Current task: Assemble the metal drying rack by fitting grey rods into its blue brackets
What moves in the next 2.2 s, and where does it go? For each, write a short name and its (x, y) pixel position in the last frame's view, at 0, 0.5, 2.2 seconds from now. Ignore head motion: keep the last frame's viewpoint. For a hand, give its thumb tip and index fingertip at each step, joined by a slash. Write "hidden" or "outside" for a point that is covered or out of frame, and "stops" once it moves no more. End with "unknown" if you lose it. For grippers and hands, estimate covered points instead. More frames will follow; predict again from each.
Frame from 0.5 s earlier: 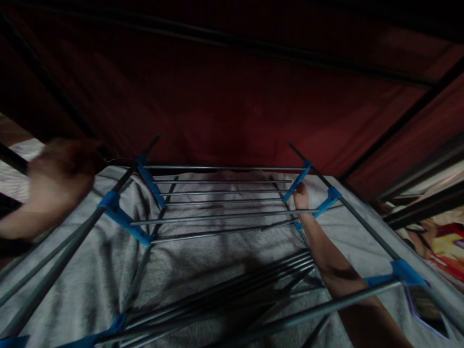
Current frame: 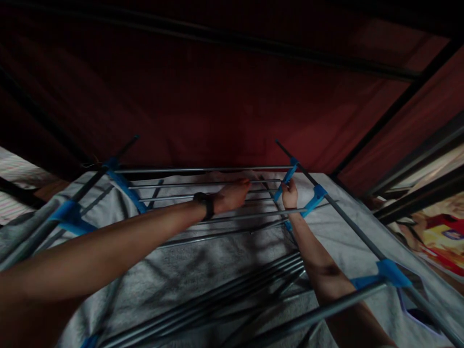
grey metal drying rack with blue brackets: (218, 222) (216, 219) (212, 215)
left hand: (244, 194)/(251, 193) (273, 186)/(276, 184) (286, 181)/(282, 180)

